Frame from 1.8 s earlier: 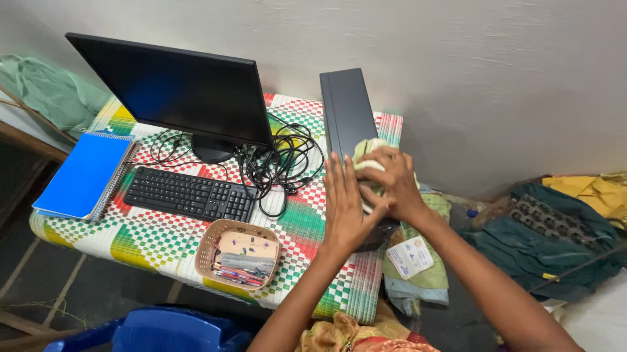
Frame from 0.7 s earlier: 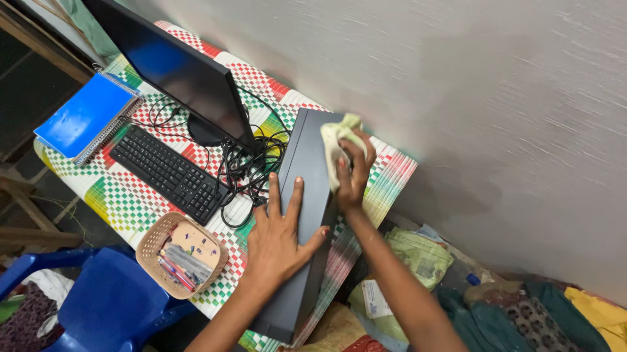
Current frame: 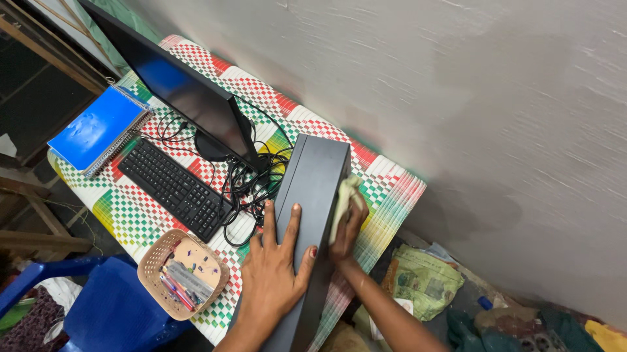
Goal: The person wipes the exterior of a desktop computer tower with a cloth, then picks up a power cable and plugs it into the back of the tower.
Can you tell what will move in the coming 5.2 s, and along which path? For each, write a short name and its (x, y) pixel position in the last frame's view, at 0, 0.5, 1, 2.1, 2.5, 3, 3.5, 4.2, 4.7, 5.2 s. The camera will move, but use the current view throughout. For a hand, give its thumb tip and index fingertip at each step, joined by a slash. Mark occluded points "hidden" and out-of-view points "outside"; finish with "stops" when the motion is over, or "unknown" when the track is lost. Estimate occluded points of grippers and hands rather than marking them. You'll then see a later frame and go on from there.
pale green and white cloth: (344, 203) (337, 234) (350, 195) (318, 160) (299, 260) (301, 264) (325, 158) (297, 226) (273, 215) (267, 229)
dark grey computer tower: (304, 242) (304, 242) (304, 242) (304, 242) (304, 242) (304, 242) (304, 242) (303, 244) (285, 214) (284, 219)
left hand: (311, 249)/(296, 202) (314, 248)/(296, 204) (314, 248)/(296, 204) (272, 247)/(255, 198) (244, 243)/(242, 217) (261, 274)/(246, 234) (320, 314)/(277, 245) outside/(261, 268) (262, 334)/(248, 248) (250, 330)/(218, 239)
right hand: (345, 216)/(351, 196) (332, 261)/(344, 229) (349, 200)/(356, 187) (304, 178)/(298, 165) (281, 289)/(269, 272) (289, 293)/(282, 278) (324, 166)/(317, 156) (325, 283)/(276, 235) (307, 249)/(239, 216) (280, 287)/(230, 236)

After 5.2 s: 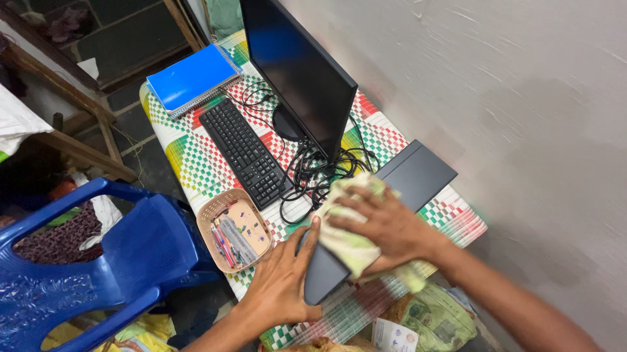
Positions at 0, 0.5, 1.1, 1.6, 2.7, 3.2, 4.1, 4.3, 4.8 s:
pale green and white cloth: (358, 225) (395, 215) (410, 198) (387, 232) (395, 183) (409, 226) (404, 238) (431, 206) (447, 199)
dark grey computer tower: (372, 220) (366, 218) (365, 225) (354, 227) stops
left hand: (316, 313)/(310, 219) (324, 303)/(298, 215) (337, 292)/(302, 211) (348, 280)/(315, 208) (355, 269)/(321, 210) (356, 276)/(344, 219) (384, 277)/(390, 211) (380, 275)/(391, 211) (382, 274)/(383, 213)
right hand: (354, 282)/(324, 220) (385, 211)/(375, 202) (402, 203)/(400, 172) (385, 207)/(387, 182) (385, 193)/(391, 164) (400, 228)/(423, 224) (407, 234)/(430, 215) (429, 210)/(451, 192) (448, 196)/(464, 183)

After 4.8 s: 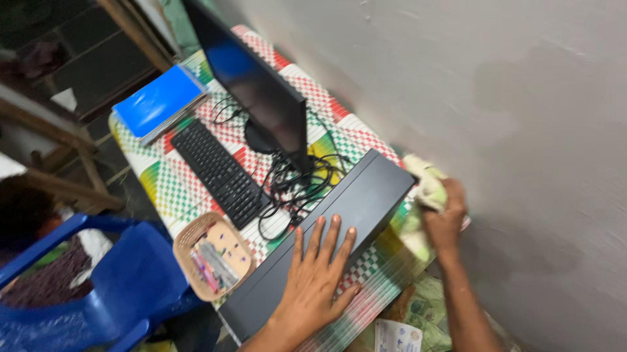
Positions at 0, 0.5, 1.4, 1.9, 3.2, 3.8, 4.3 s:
pale green and white cloth: (421, 200) (330, 224) (334, 248) (337, 257) (299, 258) (309, 256) (433, 157)
dark grey computer tower: (321, 244) (327, 235) (342, 245) (345, 256) (328, 251) (324, 250) (335, 255)
left hand: (357, 289)/(350, 228) (290, 338)/(251, 257) (319, 339)/(256, 299) (320, 350)/(279, 312) (267, 347)/(239, 289) (300, 302)/(265, 248) (361, 252)/(329, 199)
right hand: (422, 198)/(437, 183) (358, 255)/(323, 216) (365, 268)/(279, 250) (372, 284)/(293, 260) (322, 305)/(278, 254) (323, 279)/(302, 267) (420, 164)/(428, 144)

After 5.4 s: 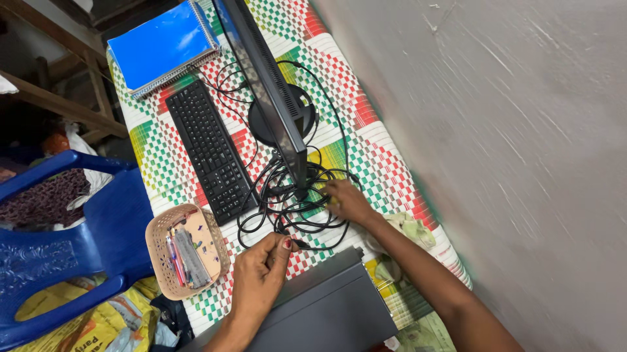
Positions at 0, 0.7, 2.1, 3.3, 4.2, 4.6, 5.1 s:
black cable with plug: (318, 198) (344, 173) (348, 172) (356, 169) (448, 225) (446, 306) (457, 300)
left hand: (287, 241)/(293, 250) (290, 238)/(296, 245) (297, 239)/(298, 245) (300, 245)/(300, 250) (318, 243)/(316, 239) (319, 254)/(315, 249) (322, 257)/(319, 251)
right hand: (327, 208)/(323, 191) (361, 170)/(354, 166) (343, 160)/(343, 157) (348, 173)/(361, 161) (404, 233)/(438, 229) (405, 289)/(442, 296) (413, 291)/(451, 290)

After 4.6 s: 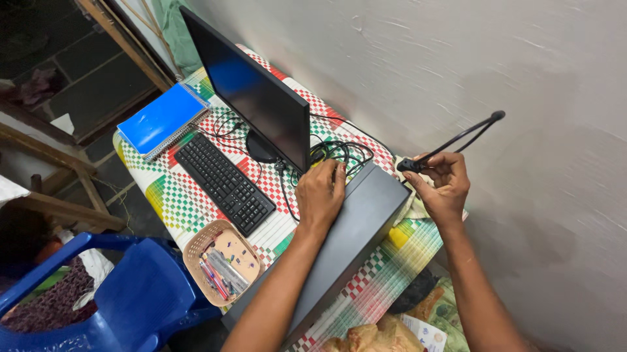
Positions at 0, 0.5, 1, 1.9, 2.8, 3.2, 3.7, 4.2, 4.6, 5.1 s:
black cable with plug: (433, 156) (434, 143) (415, 108) (384, 122) (384, 133) (392, 132) (389, 133) (386, 130) (382, 121) (382, 130)
left hand: (341, 165)/(338, 169) (344, 168)/(341, 169) (330, 183)/(329, 187) (373, 145)/(366, 130) (369, 147)/(364, 136) (372, 148)/(368, 135) (372, 146)/(368, 133) (368, 148)/(363, 136) (363, 141)/(357, 134) (362, 147)/(365, 143)
right hand: (408, 173)/(431, 163) (412, 164)/(433, 150) (403, 128)/(415, 111) (378, 143)/(383, 123) (380, 145)/(377, 141) (391, 138)/(382, 133) (384, 145)/(382, 141) (392, 131)/(384, 132) (402, 122)/(408, 104) (390, 119)/(387, 108)

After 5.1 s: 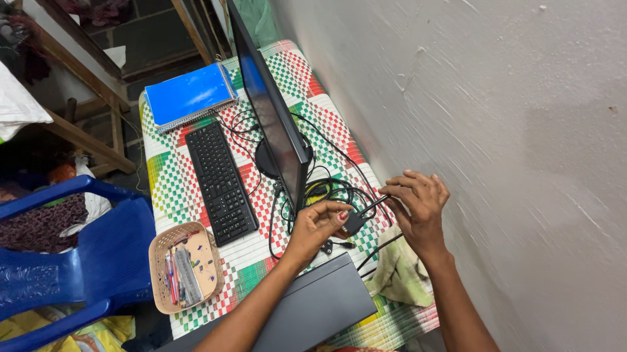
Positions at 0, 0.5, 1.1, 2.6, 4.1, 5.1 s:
black cable with plug: (370, 207) (376, 203) (383, 202) (372, 203) (340, 212) (395, 233)
left hand: (343, 216)/(350, 210) (340, 214)/(353, 205) (354, 227)/(364, 204) (320, 209)/(326, 198) (302, 201)/(310, 192) (299, 204)/(309, 195)
right hand: (384, 200)/(383, 189) (389, 195)/(386, 183) (388, 192)/(383, 178) (365, 191)/(361, 185) (324, 222)/(318, 211) (385, 235)/(389, 219)

